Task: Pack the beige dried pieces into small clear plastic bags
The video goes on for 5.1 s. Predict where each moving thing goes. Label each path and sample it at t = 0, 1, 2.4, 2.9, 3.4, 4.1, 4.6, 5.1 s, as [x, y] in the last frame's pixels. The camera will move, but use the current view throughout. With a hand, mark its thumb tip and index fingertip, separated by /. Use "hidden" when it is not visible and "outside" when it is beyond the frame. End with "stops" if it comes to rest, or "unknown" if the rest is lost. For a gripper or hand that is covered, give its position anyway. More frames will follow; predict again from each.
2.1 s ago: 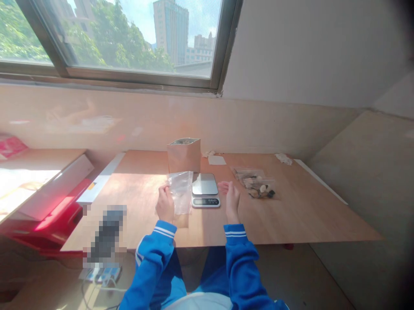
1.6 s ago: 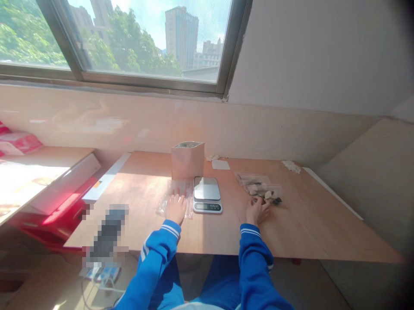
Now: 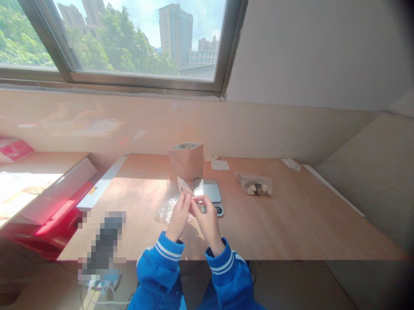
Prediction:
dark dried piece: hidden hidden hidden [194, 195] [203, 163] hidden hidden hidden
left hand: [190, 194]/[193, 197] [184, 197]/[193, 200] [178, 193]/[186, 196] [182, 194]/[185, 193] [175, 192]/[184, 193] [176, 192]/[183, 190] [175, 193]/[184, 191] [182, 196]/[183, 192]
right hand: [193, 200]/[192, 202] [212, 188]/[210, 193] [186, 193]/[186, 195] [185, 192]/[186, 192] [201, 156]/[202, 157] [182, 147]/[179, 150] [191, 175]/[187, 179] [179, 203]/[178, 193]

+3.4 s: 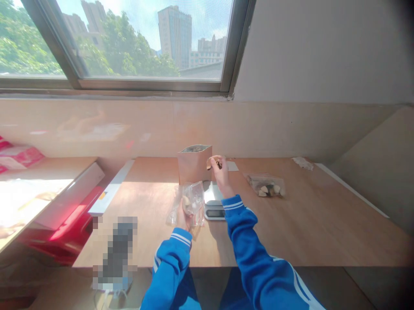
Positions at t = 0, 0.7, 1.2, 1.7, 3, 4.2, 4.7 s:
dark and beige dried pieces: hidden hidden hidden [195, 202] [192, 144] hidden hidden
left hand: [185, 196]/[194, 197] [186, 196]/[193, 194] [185, 196]/[193, 194] [193, 200]/[193, 195] [184, 198]/[190, 197] unknown
right hand: [212, 159]/[212, 159] [191, 149]/[188, 153] [202, 178]/[199, 182] [190, 207]/[188, 197] [184, 145]/[187, 146] [193, 199]/[194, 204] [191, 199]/[192, 206]

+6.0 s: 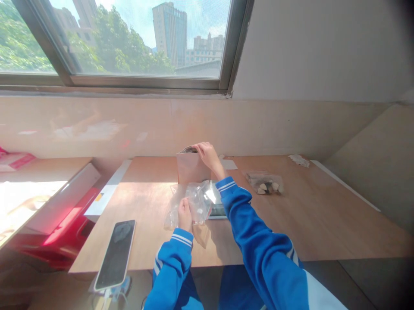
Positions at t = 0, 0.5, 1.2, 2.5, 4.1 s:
clear zip bag of dried pieces: [199, 202] [204, 207] [187, 206] hidden hidden
clear zip bag of dried pieces: [268, 184] [268, 184] [268, 184] [235, 199] [216, 201]
left hand: [186, 198]/[192, 199] [191, 202]/[195, 201] [171, 201]/[169, 196] [221, 206]/[213, 189] [205, 203]/[204, 215]

